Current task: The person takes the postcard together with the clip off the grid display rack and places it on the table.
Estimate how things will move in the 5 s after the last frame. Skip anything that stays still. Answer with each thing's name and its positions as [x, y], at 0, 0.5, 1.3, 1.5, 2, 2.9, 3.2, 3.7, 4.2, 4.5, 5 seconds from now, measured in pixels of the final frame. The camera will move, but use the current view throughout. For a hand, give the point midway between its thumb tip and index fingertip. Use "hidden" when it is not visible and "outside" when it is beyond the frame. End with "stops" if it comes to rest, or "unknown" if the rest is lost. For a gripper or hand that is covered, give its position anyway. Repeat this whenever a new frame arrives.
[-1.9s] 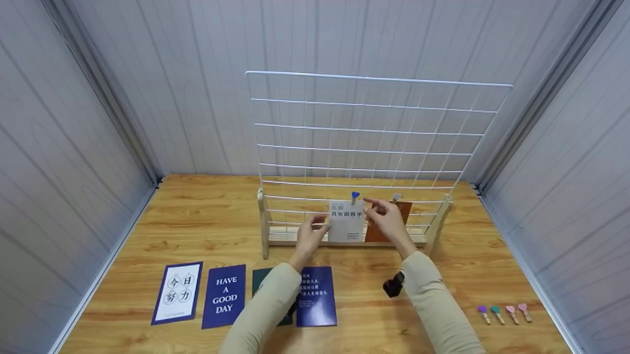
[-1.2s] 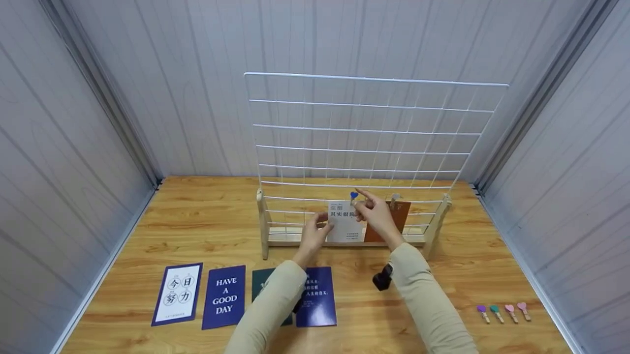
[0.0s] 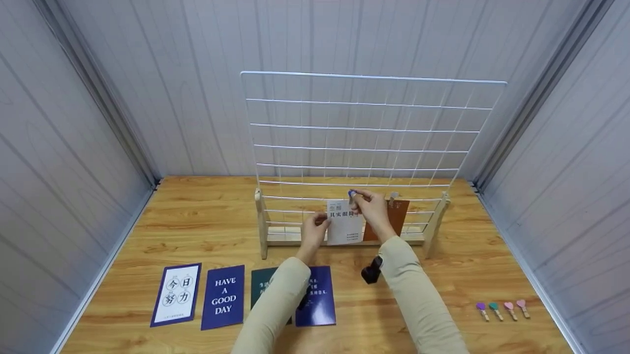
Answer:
white postcard with black text: [345, 222] [344, 224] [344, 228] [346, 230] [348, 237] [358, 258] [360, 266] [362, 279] [361, 287] [361, 292] [360, 294]
blue heart clip: [351, 196] [351, 196] [352, 196] [353, 196] [358, 200] [372, 218] [378, 225] [388, 237] [398, 253] [407, 261] [431, 276]
left hand: [326, 217] [326, 217] [326, 220] [327, 221] [329, 229] [338, 249] [340, 255] [341, 267] [342, 276] [342, 279] [341, 282]
right hand: [349, 191] [348, 190] [350, 190] [350, 190] [356, 194] [368, 212] [374, 218] [383, 231] [392, 247] [403, 256] [426, 270]

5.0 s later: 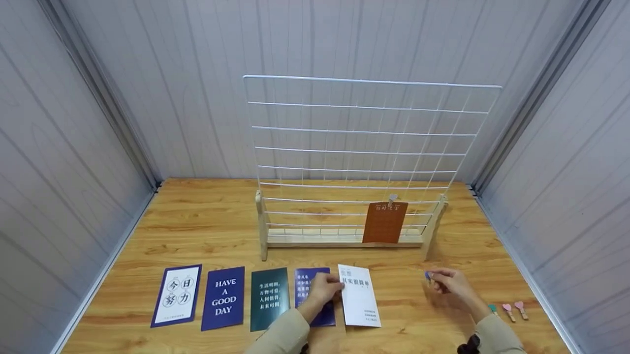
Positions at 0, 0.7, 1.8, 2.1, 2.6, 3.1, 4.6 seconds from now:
blue heart clip: [429, 277] [454, 300] [462, 307] [462, 307] [462, 307] [462, 307] hidden
left hand: [341, 283] [338, 284] [334, 275] [333, 265] [338, 249] [351, 240] [366, 213]
right hand: [424, 272] [450, 296] [456, 294] [455, 276] [446, 246] [435, 230] [394, 195]

